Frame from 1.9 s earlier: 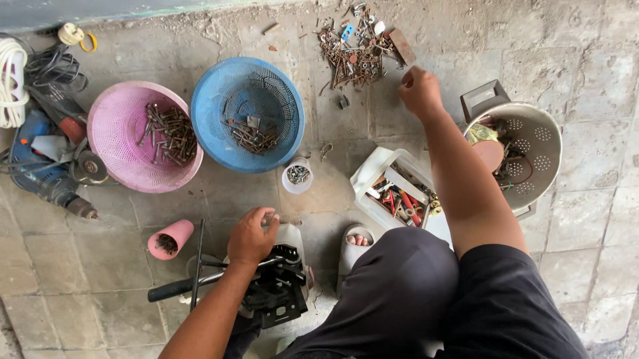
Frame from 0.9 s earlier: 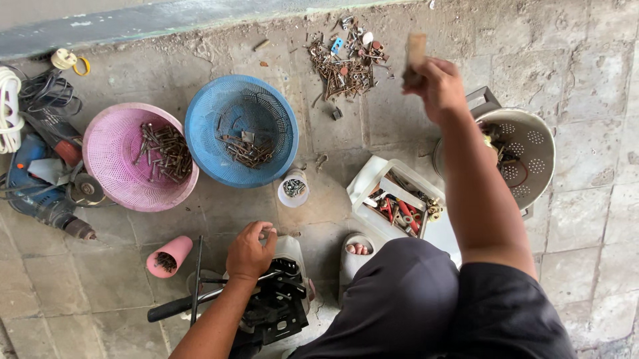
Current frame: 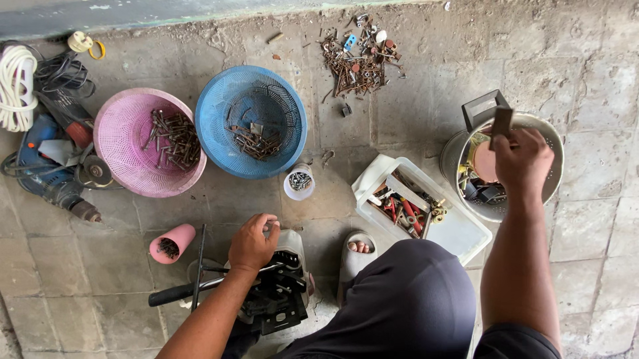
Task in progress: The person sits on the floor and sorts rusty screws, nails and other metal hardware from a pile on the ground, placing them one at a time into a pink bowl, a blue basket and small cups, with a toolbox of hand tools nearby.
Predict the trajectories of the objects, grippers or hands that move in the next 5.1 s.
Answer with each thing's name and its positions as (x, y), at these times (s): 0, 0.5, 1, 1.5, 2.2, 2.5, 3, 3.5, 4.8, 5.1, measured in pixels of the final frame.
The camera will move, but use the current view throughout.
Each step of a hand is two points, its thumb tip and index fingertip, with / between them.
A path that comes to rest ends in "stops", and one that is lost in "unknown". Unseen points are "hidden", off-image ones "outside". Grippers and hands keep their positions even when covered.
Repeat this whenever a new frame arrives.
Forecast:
flat brown rectangular block: (501, 127) (381, 120) stops
left hand: (277, 223)/(273, 219) (273, 226)/(270, 221) (274, 226)/(270, 220) (327, 154)/(309, 122) (323, 157)/(309, 126) (321, 156)/(307, 128) (320, 158)/(306, 129) (320, 158)/(307, 130) (319, 158)/(307, 136) (318, 158)/(309, 144)
right hand: (503, 134)/(500, 136) (392, 95)/(392, 94) (361, 44)/(361, 42) (385, 29)/(380, 31) (365, 33)/(373, 35) (368, 41)/(375, 40) (375, 19)/(371, 19) (355, 30)/(360, 27) (353, 26)/(361, 31) (405, 17)/(405, 26)

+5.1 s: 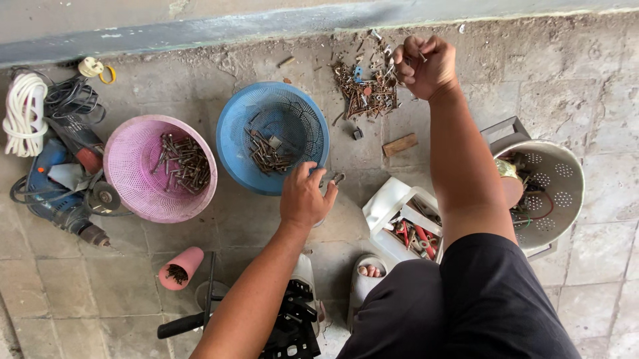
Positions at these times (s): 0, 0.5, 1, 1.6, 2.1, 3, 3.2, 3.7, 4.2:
blue plastic basket: (273, 139) (273, 133) (271, 134) (268, 132) (275, 130) (271, 126) (267, 127) (276, 128) (267, 124)
right hand: (422, 43)/(422, 52) (389, 94)/(390, 93) (379, 100)/(382, 94) (374, 66)/(377, 63) (373, 65)/(376, 61) (435, 229)/(428, 218) (420, 136)/(418, 136) (396, 99)/(401, 105) (391, 105)/(395, 110)

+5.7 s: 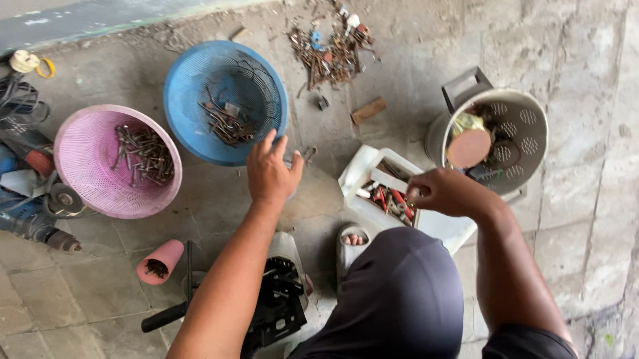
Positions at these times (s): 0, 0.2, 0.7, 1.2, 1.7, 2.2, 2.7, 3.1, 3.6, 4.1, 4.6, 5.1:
small pink cup of screws: (160, 263) (160, 263) (160, 263) (160, 263) (160, 263) (160, 263) (160, 263) (157, 266) (160, 258) (138, 261) (186, 248) (228, 237)
small handful of screws: hidden hidden (364, 192) (315, 204) (266, 217) (217, 229) (245, 192) (186, 251) (178, 257) (176, 250) hidden hidden
left hand: (297, 154)/(283, 138) (296, 152)/(283, 133) (280, 222)/(266, 195) (243, 253)/(227, 232) (219, 250)/(209, 231) (191, 278)/(175, 259) (117, 251)/(103, 241) (170, 264)/(133, 254) (179, 264)/(145, 251) (163, 256)/(107, 248) (226, 267)/(175, 244) (245, 247)/(213, 223)
right hand: (413, 201)/(411, 197) (425, 148)/(406, 157) (369, 196)/(344, 188) (315, 204)/(308, 204) (251, 204)/(249, 204) (224, 232)/(215, 237) (227, 188)/(230, 188) (164, 232)/(173, 245) (157, 240)/(162, 253) (176, 259)/(168, 252) (214, 256)/(213, 252) (258, 123)/(237, 121)

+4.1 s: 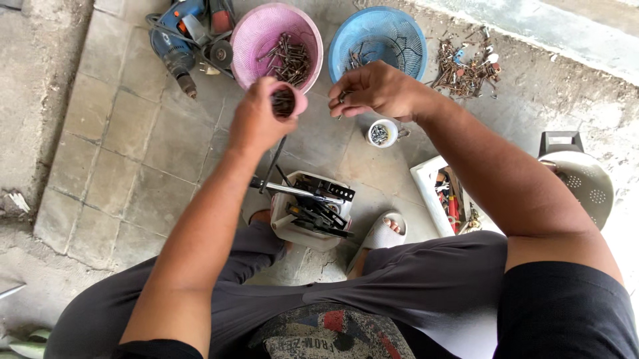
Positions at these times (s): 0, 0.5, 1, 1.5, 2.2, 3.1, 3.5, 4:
small pink cup of screws: (286, 102) (321, 117) (354, 131) (360, 122) (368, 108) stops
left hand: (294, 116)/(274, 78) (345, 145)/(334, 97) (348, 151)/(342, 115) (347, 146)/(345, 112) (352, 147)/(341, 106) (341, 163)/(330, 126) stops
right hand: (341, 101)/(331, 97) (334, 136)/(333, 133) (413, 67)/(398, 58) (507, 104)/(504, 104) (486, 106)/(491, 98) (481, 91)/(480, 95) (462, 99)/(470, 96) (467, 92)/(469, 95)

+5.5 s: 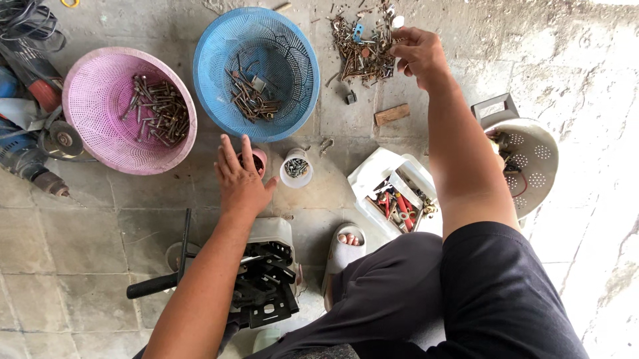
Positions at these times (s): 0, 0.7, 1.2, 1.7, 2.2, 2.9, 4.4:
right hand: (394, 50)/(395, 39) (420, 33)/(393, 37) (392, 58)/(400, 66) (409, 44)/(405, 51) (370, 67)/(367, 55) (401, 49)/(396, 52) (407, 41)/(403, 50)

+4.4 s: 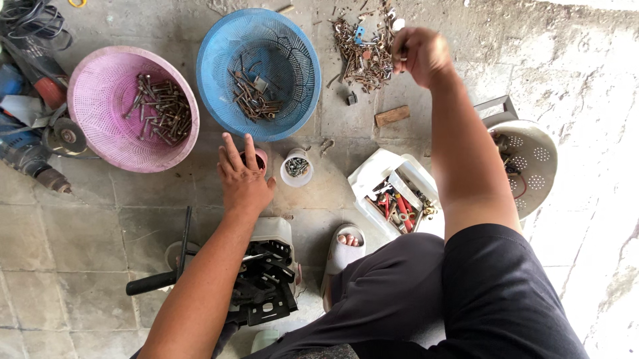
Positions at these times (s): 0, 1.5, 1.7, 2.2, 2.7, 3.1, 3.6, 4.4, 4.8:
small pink cup of screws: (259, 160) (259, 160) (259, 160) (259, 160) (259, 160) (253, 163) (245, 169) (250, 163) (250, 163)
left hand: (272, 180)/(244, 135) (271, 179)/(244, 137) (271, 180)/(244, 137) (271, 179)/(244, 136) (268, 185)/(240, 138) (267, 179)/(239, 144) (269, 179)/(236, 148) (273, 176)/(230, 150) (273, 174)/(228, 148)
right hand: (408, 41)/(404, 49) (405, 30)/(403, 33) (436, 16)/(424, 28) (374, 46)/(364, 45) (357, 57)/(349, 62) (265, 158)/(251, 154) (256, 172)/(241, 160) (344, 45)/(347, 42) (348, 53)/(346, 47)

